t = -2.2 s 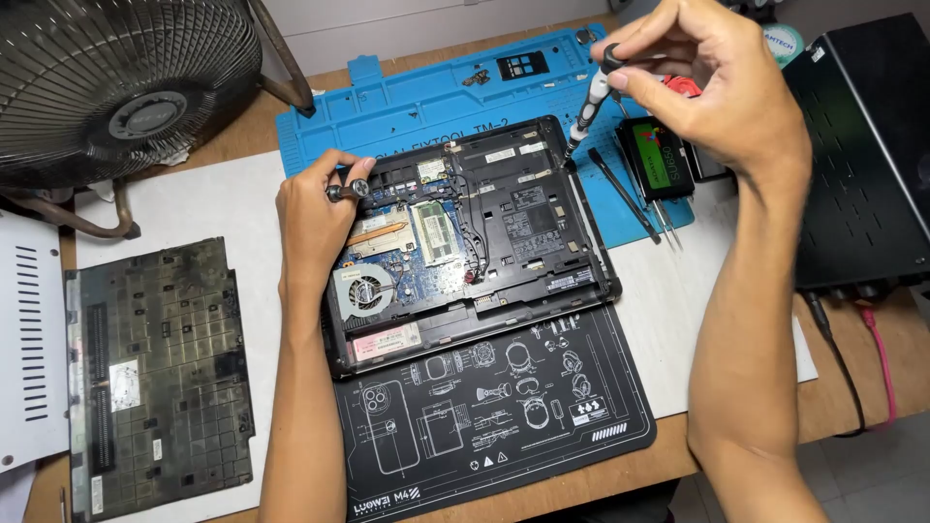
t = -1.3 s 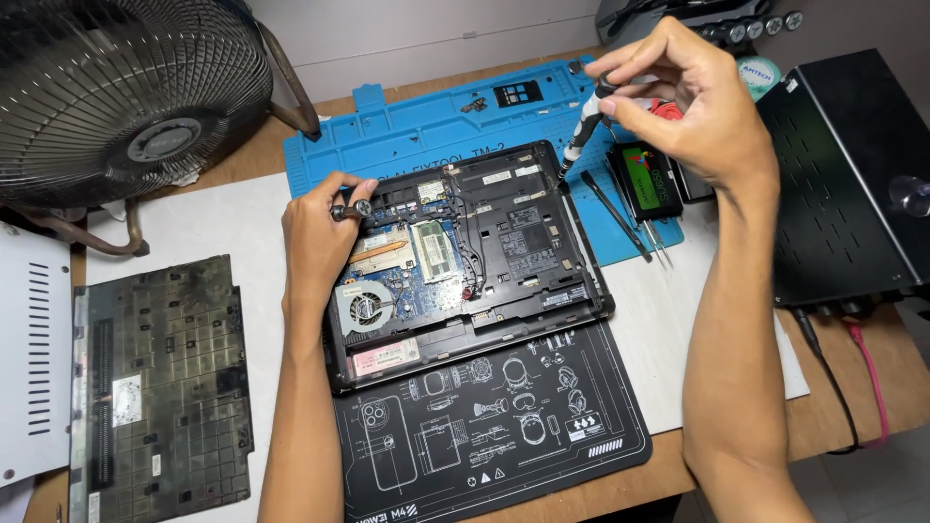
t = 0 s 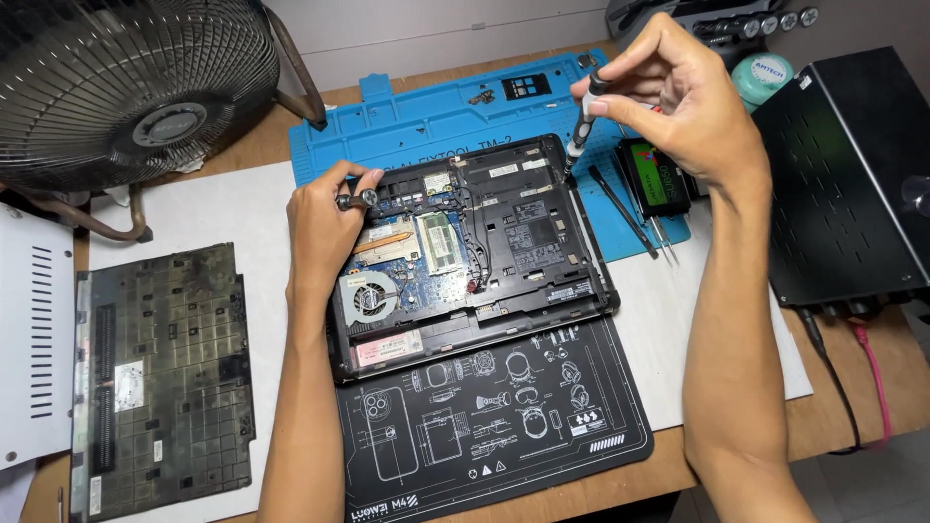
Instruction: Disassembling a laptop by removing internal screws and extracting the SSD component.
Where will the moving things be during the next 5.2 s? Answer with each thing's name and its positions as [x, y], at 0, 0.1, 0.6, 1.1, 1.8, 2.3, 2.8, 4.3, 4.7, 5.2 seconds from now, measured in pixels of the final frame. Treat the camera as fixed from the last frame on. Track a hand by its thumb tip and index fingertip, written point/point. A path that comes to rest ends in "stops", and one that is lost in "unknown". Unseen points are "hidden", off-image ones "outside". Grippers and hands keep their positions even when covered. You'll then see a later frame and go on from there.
white and black precision screwdriver: [586, 121] [589, 124] [583, 128] [579, 125] [580, 84] [462, 127] [453, 132] [603, 91] [682, 252] [677, 263]
left hand: [377, 172]/[373, 187] [376, 173]/[372, 186] [376, 173]/[372, 186] [377, 173]/[372, 186] [378, 172]/[371, 186] [376, 173]/[370, 185] [378, 173]/[371, 181] [374, 173]/[361, 146] [374, 173]/[366, 151] [375, 175]/[370, 155]
right hand: [586, 106]/[616, 80] [581, 105]/[628, 72] [586, 107]/[613, 81] [580, 108]/[607, 78] [583, 77]/[597, 56] [468, 135]/[478, 119] [466, 133]/[471, 123] [617, 82]/[643, 47] [694, 252]/[749, 228] [684, 268]/[729, 250]

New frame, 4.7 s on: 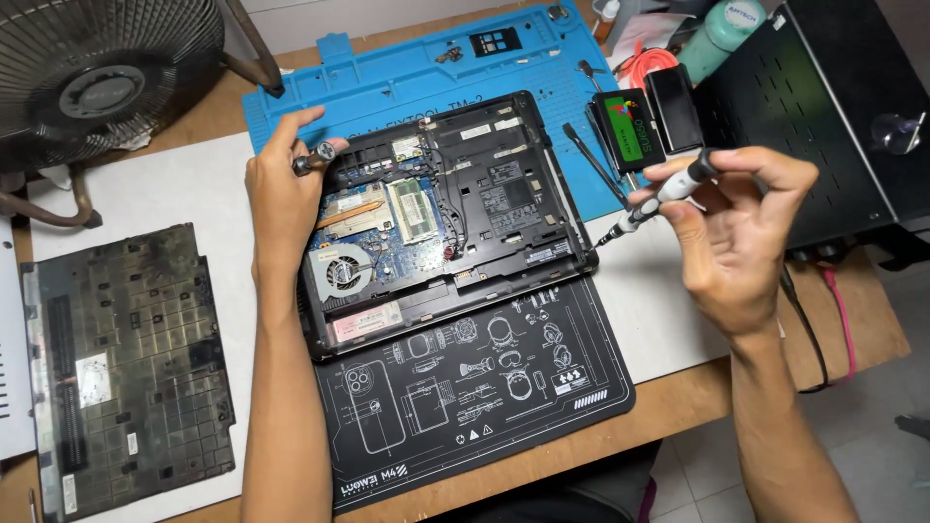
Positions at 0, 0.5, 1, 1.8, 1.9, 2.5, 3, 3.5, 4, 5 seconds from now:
white and black precision screwdriver: [657, 199] [652, 212] [645, 228] [644, 225] [646, 232] [640, 221] [644, 227] [642, 223] [620, 116] [407, 43]
small dark metal screwdriver: [312, 160] [315, 160] [314, 161] [313, 162] [313, 163] [229, 154] [243, 159] [246, 162] [244, 164] [238, 173]
left hand: [336, 138]/[326, 114] [338, 141]/[330, 119] [331, 145]/[331, 120] [337, 143]/[332, 124] [337, 143]/[332, 125] [245, 149]/[238, 156] [253, 170]/[247, 155] [253, 179]/[245, 157] [254, 175]/[238, 152] [323, 145]/[318, 130]
right hand: [669, 200]/[723, 168] [659, 218]/[703, 194] [626, 245]/[708, 209] [660, 238]/[702, 209] [647, 237]/[713, 209] [656, 226]/[709, 200] [639, 236]/[718, 207] [646, 229]/[708, 208] [608, 124]/[636, 84] [411, 39]/[423, 10]

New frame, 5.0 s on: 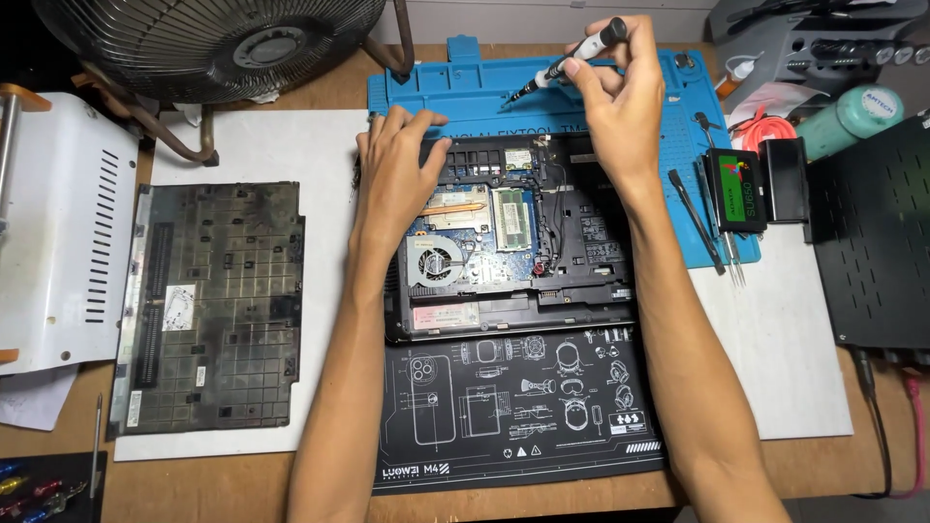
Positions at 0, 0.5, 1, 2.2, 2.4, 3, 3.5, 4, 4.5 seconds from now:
opened black laptop: [520, 235] [520, 235] [520, 235] [524, 233] [523, 234] [525, 231] [536, 228] stops
white and black precision screwdriver: [565, 65] [556, 85] [543, 93] [679, 109] [665, 125] [664, 117] [734, 103] [738, 111] [582, 292]
left hand: [445, 141]/[444, 125] [475, 137]/[476, 135] [472, 140]/[469, 145] [413, 138]/[390, 136] [413, 142]/[390, 138] [412, 128]/[396, 127] [405, 86]/[387, 127] [384, 75]/[405, 127] [378, 76]/[413, 126]
right hand: [570, 63]/[593, 39] [567, 81]/[594, 55] [552, 93]/[571, 60] [652, 116]/[674, 128] [623, 142]/[660, 147] [633, 148]/[678, 160] [687, 140]/[711, 127] [682, 129]/[730, 132] [596, 318]/[570, 269]

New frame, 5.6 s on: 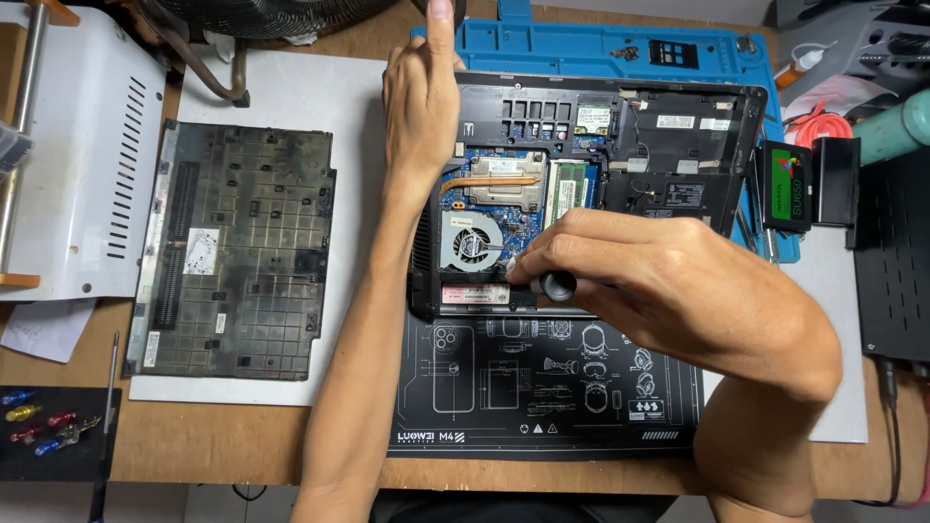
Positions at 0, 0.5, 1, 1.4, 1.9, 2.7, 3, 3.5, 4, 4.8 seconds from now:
opened black laptop: [581, 200] [582, 200] [581, 199] [578, 201] [563, 205] [561, 211] [563, 212] [574, 213] stops
white and black precision screwdriver: [543, 283] [533, 285] [520, 272] [514, 262] [505, 250] [511, 234] [514, 228] hidden hidden hidden
left hand: [438, 22]/[465, 86] [411, 11]/[462, 85] [386, 3]/[454, 100] [389, 2]/[459, 102] [436, 36]/[470, 97] [451, 56]/[448, 101] [462, 66]/[444, 109] [469, 86]/[452, 102] [478, 91]/[465, 101] [479, 90]/[469, 101]
right hand: [582, 281]/[520, 279] [572, 304]/[539, 280] [515, 302]/[551, 282] [545, 309]/[535, 319] [506, 259]/[534, 263] [513, 237]/[510, 212] [528, 239]/[501, 208] [488, 224]/[519, 201] [541, 241]/[515, 201] [528, 228]/[506, 217]

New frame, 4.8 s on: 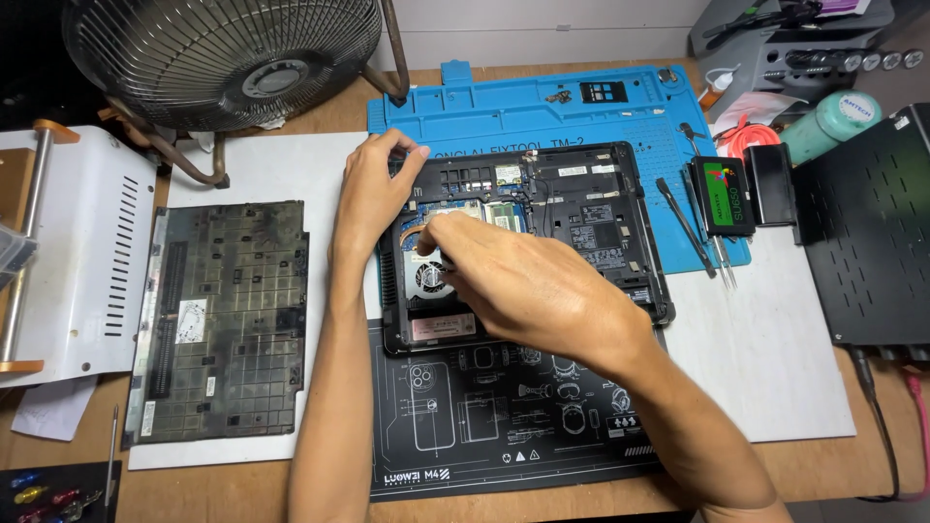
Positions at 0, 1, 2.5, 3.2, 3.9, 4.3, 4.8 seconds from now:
white and black precision screwdriver: hidden [569, 88] [517, 119] [532, 113] [533, 115] [531, 116] [525, 115]
left hand: [424, 149]/[419, 159] [422, 148]/[417, 158] [443, 142]/[452, 141] [440, 134]/[453, 149] [445, 144]/[456, 147] [450, 152]/[455, 156] [448, 151]/[453, 154]
right hand: [460, 267]/[439, 259] [587, 80]/[575, 73] [554, 103]/[537, 97] [577, 91]/[561, 89] [576, 92]/[561, 92] [552, 111]/[550, 89] [530, 119]/[544, 84]

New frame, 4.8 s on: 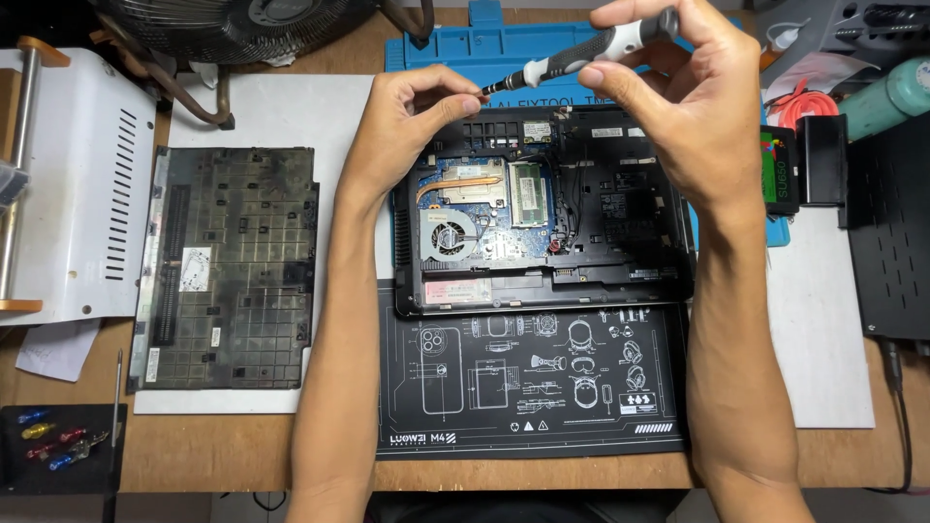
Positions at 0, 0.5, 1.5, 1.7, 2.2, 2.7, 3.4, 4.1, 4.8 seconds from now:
white and black precision screwdriver: [575, 58] [529, 52] [377, 44] [382, 49] [382, 50] [376, 44] [378, 45] [382, 54] [376, 57]
left hand: [480, 99]/[485, 103] [380, 43]/[420, 49] [345, 29]/[390, 61] [338, 28]/[397, 44] [345, 28]/[390, 37] [344, 26]/[374, 6] [352, 30]/[385, 18] [348, 30]/[385, 32] [342, 37]/[353, 34]
right hand: [581, 63]/[603, 22] [536, 47]/outside [373, 28]/outside [359, 32]/outside [363, 10]/outside [376, 13]/outside [373, 10]/outside [357, 19]/[390, 1] [354, 32]/[379, 9]

